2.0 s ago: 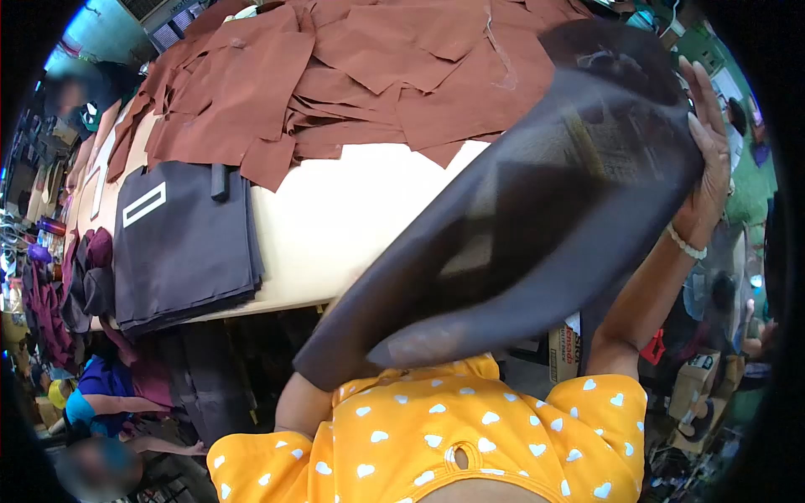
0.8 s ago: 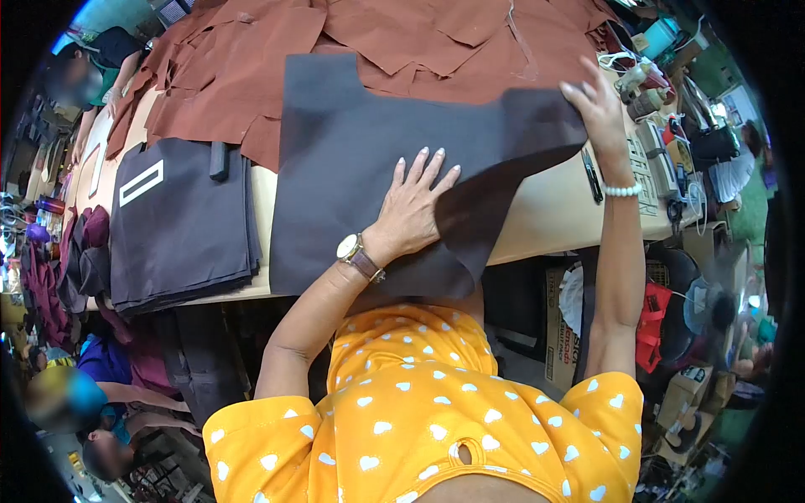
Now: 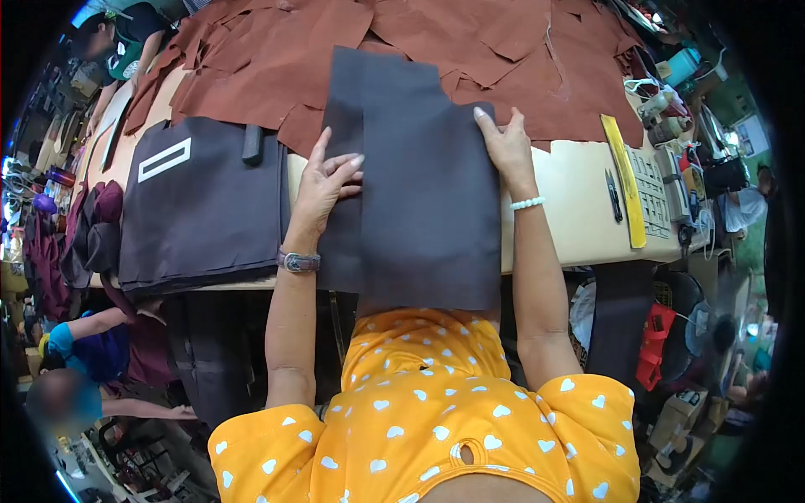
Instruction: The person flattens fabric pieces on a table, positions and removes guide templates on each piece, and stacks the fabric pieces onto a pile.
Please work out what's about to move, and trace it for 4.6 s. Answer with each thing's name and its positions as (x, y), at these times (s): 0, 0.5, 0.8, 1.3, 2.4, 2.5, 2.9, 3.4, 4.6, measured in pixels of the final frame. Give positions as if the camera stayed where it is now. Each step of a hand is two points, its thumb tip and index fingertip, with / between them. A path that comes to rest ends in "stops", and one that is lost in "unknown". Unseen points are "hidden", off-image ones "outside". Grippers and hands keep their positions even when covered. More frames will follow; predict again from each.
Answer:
dark gray fabric panel: (415, 195) (445, 177) (453, 176) (449, 185) (451, 185) (452, 186) (452, 184) (454, 194) (454, 194)
left hand: (361, 162)/(329, 132) (433, 151)/(402, 116) (421, 137)/(415, 105) (393, 132)/(389, 112) (383, 96)/(376, 79) (384, 96)/(376, 78) (391, 90)/(381, 64) (473, 150)/(458, 107) (499, 127)/(506, 99)
right hand: (474, 114)/(518, 111) (503, 101)/(524, 88) (506, 105)/(529, 94) (500, 114)/(518, 95) (500, 118)/(523, 97) (500, 118)/(523, 97) (499, 118)/(524, 97) (496, 114)/(524, 82) (503, 130)/(521, 100)

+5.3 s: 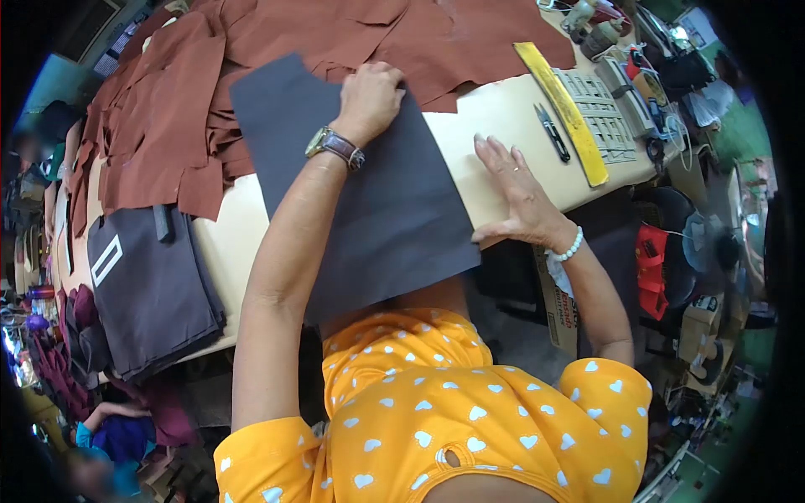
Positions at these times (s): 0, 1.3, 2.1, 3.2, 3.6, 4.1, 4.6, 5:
dark gray fabric panel: (371, 195) (373, 235) (376, 238) (378, 237) (370, 239) (382, 192) (383, 194) (369, 215)
black thread snips: (552, 133) (457, 165) (457, 164) (522, 113) (538, 119) stops
left hand: (400, 92)/(399, 79) (435, 161)/(438, 162) (438, 162)/(440, 163) (436, 161)/(441, 160) (394, 143)/(384, 116) (296, 237)/(288, 234) (318, 241)/(291, 213) (257, 269)/(238, 241)
right hand: (478, 222)/(484, 143) (457, 166)/(455, 134) (458, 165)/(463, 131) (515, 114)/(532, 99) (430, 178)/(453, 127) (330, 229)/(324, 184) (317, 230)/(324, 193) (453, 173)/(466, 156)

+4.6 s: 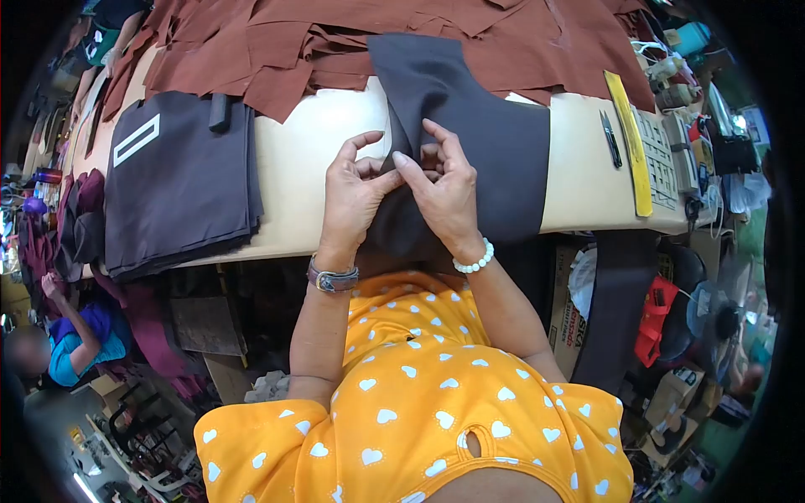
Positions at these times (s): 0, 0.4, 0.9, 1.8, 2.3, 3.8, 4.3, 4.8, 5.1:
dark gray fabric panel: (453, 157) (435, 172) (444, 199) (444, 195) (440, 206) (440, 206) (438, 205) (436, 197) (434, 192)
yellow guide strip: (633, 143) (633, 143) (633, 143) (633, 143) (632, 132) (439, 175) (444, 163) stops
left hand: (403, 169)/(379, 135) (327, 177)/(316, 143) (291, 221)/(278, 185) unknown
right hand: (408, 157)/(424, 127) (546, 153)/(561, 143) (615, 195)/(601, 165) (571, 121)/(588, 102) (630, 151)/(648, 140) (564, 185)/(570, 166) (578, 117)/(594, 115) (591, 92)/(599, 95) (584, 102)/(602, 91)

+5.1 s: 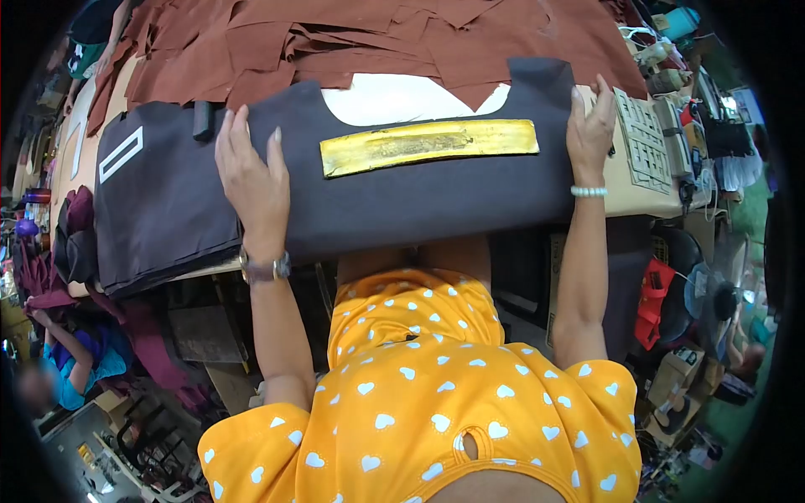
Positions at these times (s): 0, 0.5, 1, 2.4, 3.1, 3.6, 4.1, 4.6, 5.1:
bunch of white rectangular frames: (643, 133) (643, 133) (643, 133) (643, 133) (643, 133) (643, 133) (643, 133) (647, 136) (627, 91)
left hand: (274, 132)/(248, 108) (334, 194)/(322, 167) (334, 196)/(322, 167) unknown
right hand: (576, 91)/(593, 79) (558, 147)/(561, 129) (557, 147)/(562, 129) (547, 149)/(559, 130) (541, 151)/(540, 140) (539, 154)/(541, 148) (628, 118)/(644, 131) (630, 115)/(645, 126) (637, 127)/(653, 105)

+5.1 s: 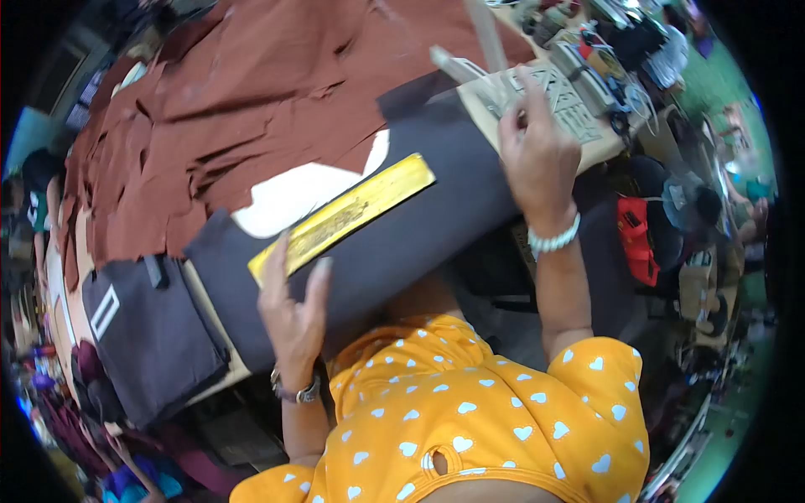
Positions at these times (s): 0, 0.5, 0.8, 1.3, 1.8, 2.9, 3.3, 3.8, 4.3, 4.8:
white rectangular frame: (484, 44) (259, 244) (269, 239) (195, 268) (193, 296) (234, 259) (243, 253) (244, 256) (278, 253) (329, 257)
bunch of white rectangular frames: (482, 78) (354, 219) (345, 237) (307, 234) (336, 209) (379, 179) (363, 189) (381, 155) (531, 111) (522, 117)
left hand: (322, 269)/(288, 234) (290, 263)/(298, 240) (291, 269)/(300, 248) (216, 291)/(217, 268) (205, 302)/(206, 281) (236, 298)/(250, 270) (244, 282)/(261, 259) (248, 284)/(262, 261) (279, 286)/(285, 257) (344, 286)/(317, 264)
right hand: (508, 110)/(514, 77) (394, 198)/(406, 164) (377, 188)/(390, 173) (391, 163)/(393, 152) (393, 165)/(390, 142) (434, 165)/(434, 153) (407, 182)/(415, 164) (432, 166)/(428, 139) (498, 119)/(504, 100) (324, 204)/(313, 172)

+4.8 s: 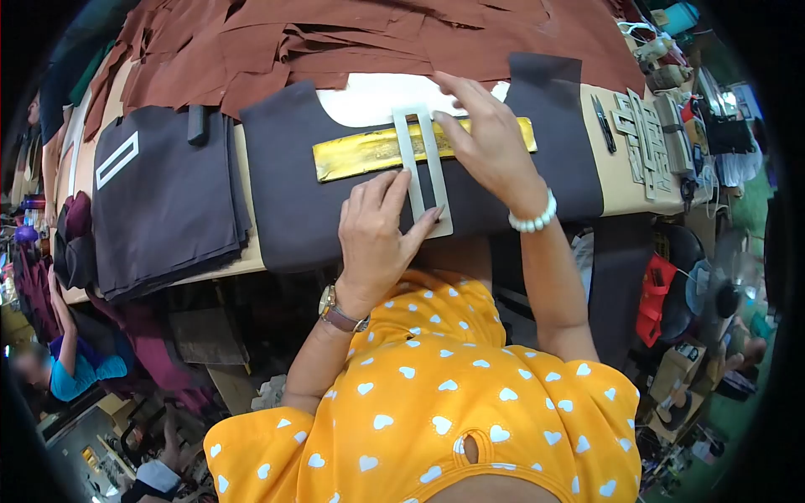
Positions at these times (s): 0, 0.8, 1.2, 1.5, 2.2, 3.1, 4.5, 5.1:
yellow guide strip: (425, 143) (425, 143) (425, 143) (425, 143) (425, 143) (425, 143) (425, 143) (458, 135)
white rectangular frame: (423, 171) (447, 178) (432, 183) (432, 179) (433, 177) (433, 178) (439, 184) (439, 184)
left hand: (424, 208)/(408, 173) (338, 167)/(344, 131) (360, 193)/(346, 126) (363, 194)/(346, 124) (365, 194)/(352, 128) (364, 212)/(381, 188) (359, 237)/(360, 205) (302, 184)/(276, 163)
right hand: (442, 116)/(443, 82) (512, 141)/(505, 130) (498, 166)/(503, 147) (497, 163)/(502, 147) (506, 171)/(516, 153) (474, 181)/(481, 172) (475, 218)/(499, 177) (467, 144)/(462, 98)

